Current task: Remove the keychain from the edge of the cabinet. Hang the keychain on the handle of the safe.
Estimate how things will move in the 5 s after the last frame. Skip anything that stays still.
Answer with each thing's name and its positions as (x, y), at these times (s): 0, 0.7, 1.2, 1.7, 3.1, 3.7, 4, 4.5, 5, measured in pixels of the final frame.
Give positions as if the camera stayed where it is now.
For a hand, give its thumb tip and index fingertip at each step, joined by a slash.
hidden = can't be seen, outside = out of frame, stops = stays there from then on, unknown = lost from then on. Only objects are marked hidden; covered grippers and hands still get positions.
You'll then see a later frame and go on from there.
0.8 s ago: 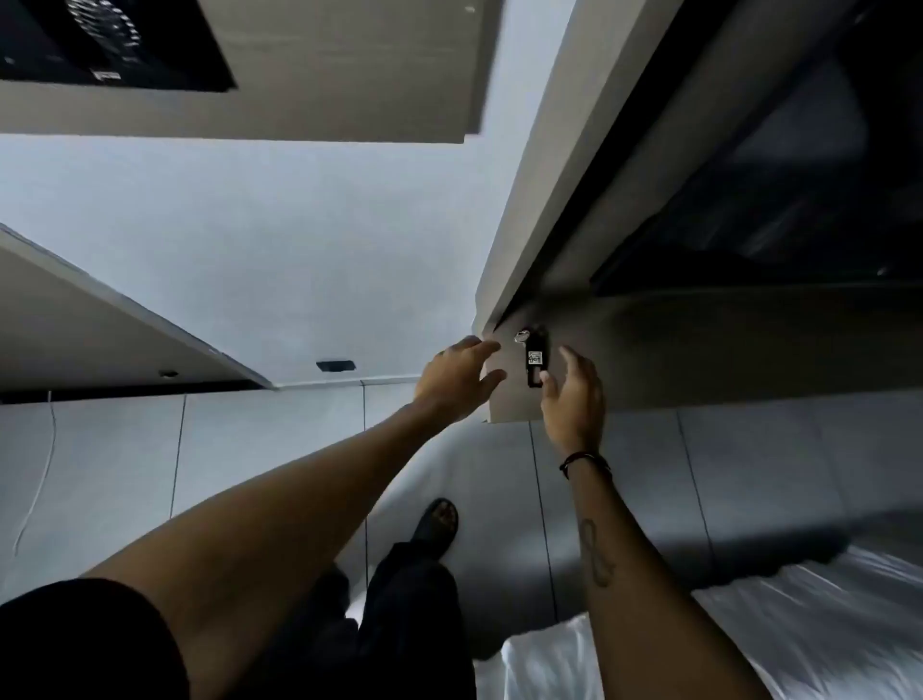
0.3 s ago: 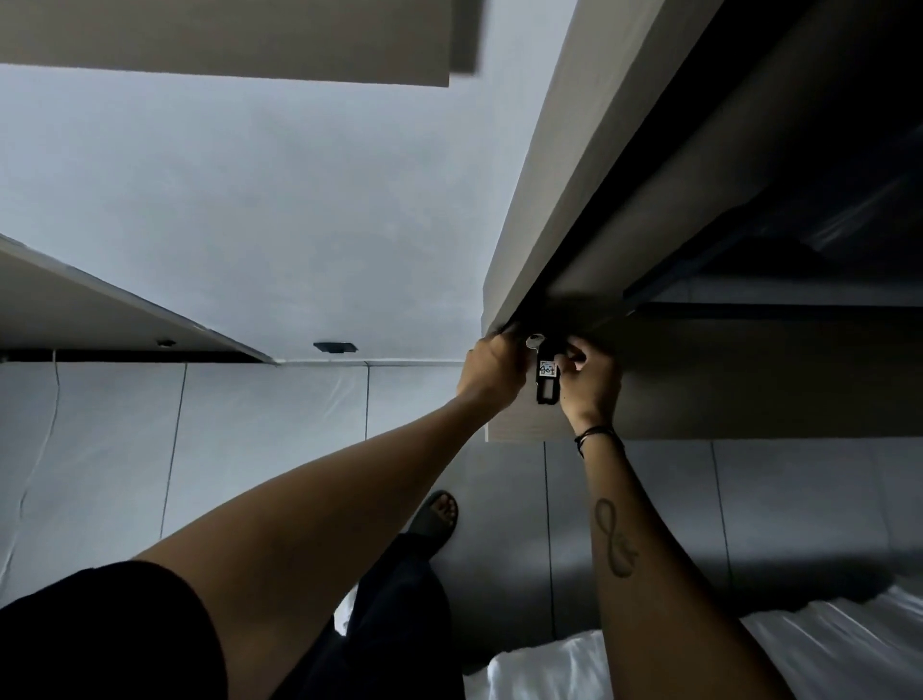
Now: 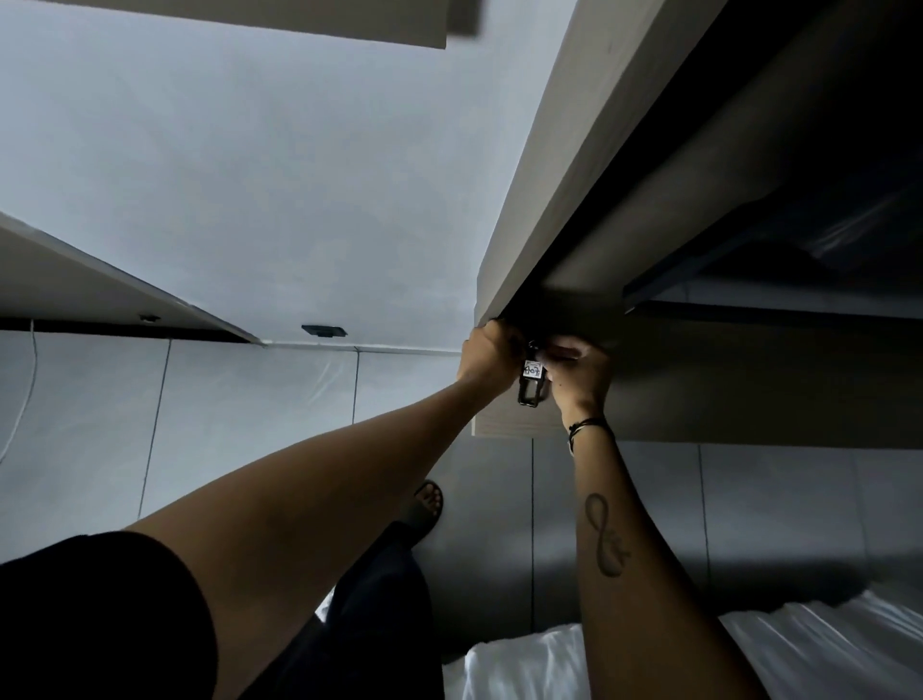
black keychain with QR code tag: (532, 371) (378, 372) outside hidden hidden hidden hidden hidden hidden
left hand: (511, 344)/(516, 347) (379, 344)/(371, 343) outside unknown
right hand: (537, 362)/(545, 349) (397, 346)/(396, 326) outside unknown

